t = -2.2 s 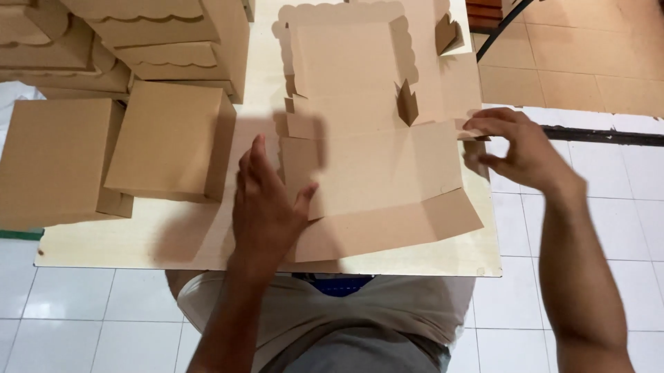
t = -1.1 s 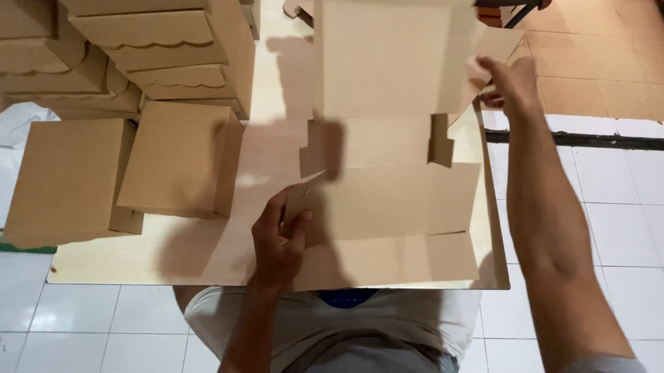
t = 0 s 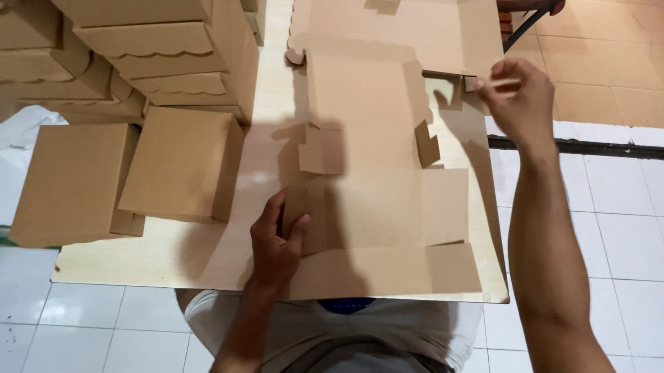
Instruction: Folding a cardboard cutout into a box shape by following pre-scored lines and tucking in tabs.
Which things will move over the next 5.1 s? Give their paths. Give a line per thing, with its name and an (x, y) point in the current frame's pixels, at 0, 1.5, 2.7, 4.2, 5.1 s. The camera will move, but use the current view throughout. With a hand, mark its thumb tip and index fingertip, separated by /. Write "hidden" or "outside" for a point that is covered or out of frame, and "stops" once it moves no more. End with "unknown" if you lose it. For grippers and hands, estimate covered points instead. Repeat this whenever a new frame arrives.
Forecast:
scalloped cardboard box cutout: (373, 161) (372, 181) (361, 175) (371, 171) (358, 194)
left hand: (305, 216)/(290, 189) (325, 252)/(326, 223) (302, 253)/(301, 218) (360, 269)/(357, 271) (422, 242)/(421, 251)
right hand: (474, 84)/(489, 76) (467, 245)/(455, 218) (474, 240)/(471, 221) (369, 256)/(371, 256) (464, 253)/(472, 238)

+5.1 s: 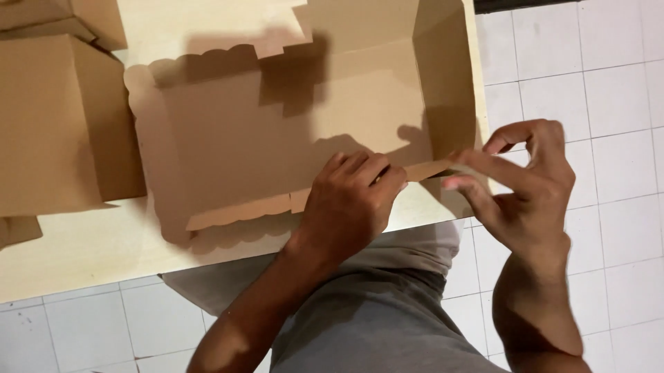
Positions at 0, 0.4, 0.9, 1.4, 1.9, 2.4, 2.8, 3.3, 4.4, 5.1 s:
scalloped cardboard box cutout: (301, 124) (302, 126) (296, 124) (293, 117) stops
left hand: (393, 172)/(394, 183) (438, 182)/(420, 167) (421, 168)/(418, 176) (410, 159)/(410, 171) (408, 166)/(406, 174) (398, 169)/(416, 173) (429, 180)/(428, 171) (435, 185)/(416, 177) (416, 160)/(423, 168) (420, 166)/(418, 175)
right hand: (447, 178)/(457, 155) (456, 164)/(455, 155) (433, 174)/(453, 161) (441, 177)/(441, 180) (437, 183)/(445, 198) (438, 181)/(446, 196) (438, 186)/(445, 197) (442, 184)/(446, 197) (434, 176)/(439, 188) (437, 173)/(442, 189)

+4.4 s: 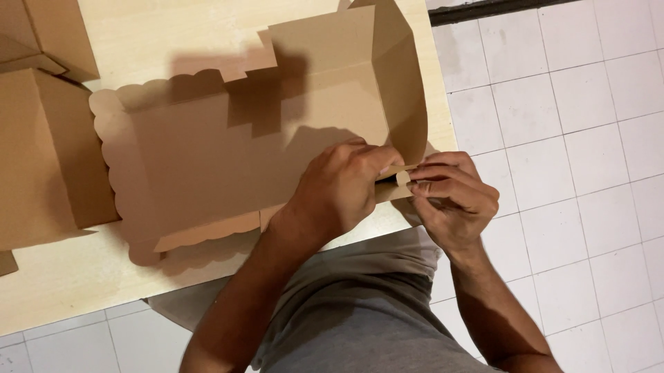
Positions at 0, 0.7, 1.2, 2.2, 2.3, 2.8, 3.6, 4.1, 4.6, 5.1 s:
left hand: (386, 167)/(393, 174) (390, 172)/(390, 181) (386, 177)/(388, 176) (398, 182)/(399, 176) (390, 179)/(396, 176) (387, 176)/(401, 181) (390, 185)/(391, 188) (387, 170)/(368, 180) (387, 168)/(367, 180) (378, 167)/(365, 179)
right hand: (407, 181)/(412, 192) (408, 178)/(414, 192) (407, 179)/(412, 192) (406, 176)/(414, 196) (408, 179)/(413, 197) (405, 177)/(409, 194) (407, 177)/(417, 197) (401, 182)/(397, 182) (401, 181)/(404, 189) (399, 169)/(398, 185)

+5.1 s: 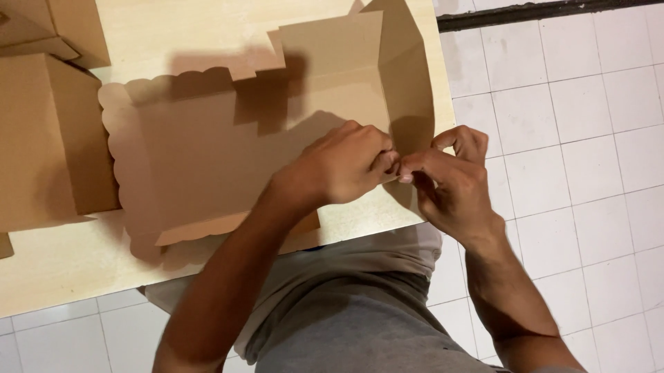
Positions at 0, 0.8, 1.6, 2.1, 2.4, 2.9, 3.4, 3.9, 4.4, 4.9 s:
scalloped cardboard box cutout: (272, 130) (374, 93) (362, 107) (370, 100) (371, 93) (379, 86) (376, 80) (376, 79) (377, 81) (375, 74)
left hand: (384, 165)/(370, 176) (361, 207)/(375, 212) (286, 237)/(301, 228) (292, 197)/(286, 181) (314, 200)/(298, 186) (306, 205)/(301, 205) (277, 187)/(265, 196) (332, 153)/(314, 180) (312, 166)/(319, 166) (287, 167)/(277, 161)
right hand: (404, 168)/(403, 183) (489, 162)/(559, 87) (391, 185)/(395, 177) (347, 182)/(350, 173) (334, 181)/(337, 190) (334, 191)/(323, 184) (341, 203)/(333, 208) (336, 193)/(334, 198) (328, 193)/(331, 192) (336, 188)/(338, 194)

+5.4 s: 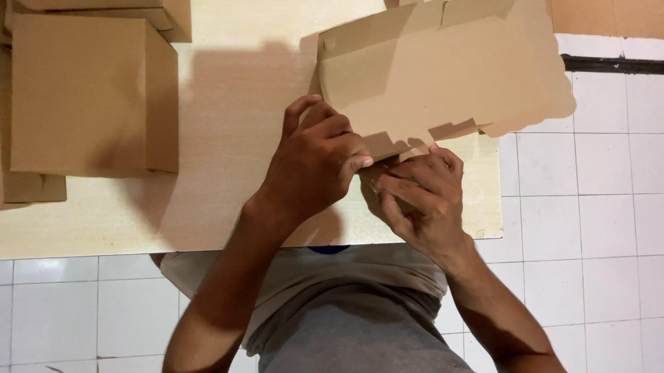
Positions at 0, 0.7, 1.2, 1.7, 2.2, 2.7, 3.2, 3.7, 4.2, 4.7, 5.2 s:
right hand: (383, 186)/(376, 188) (382, 180)/(376, 183) (390, 171)/(390, 194) (390, 168)/(392, 185) (388, 166)/(393, 186) (386, 167)/(386, 180) (385, 169)/(383, 186) (384, 166)/(385, 186) stops

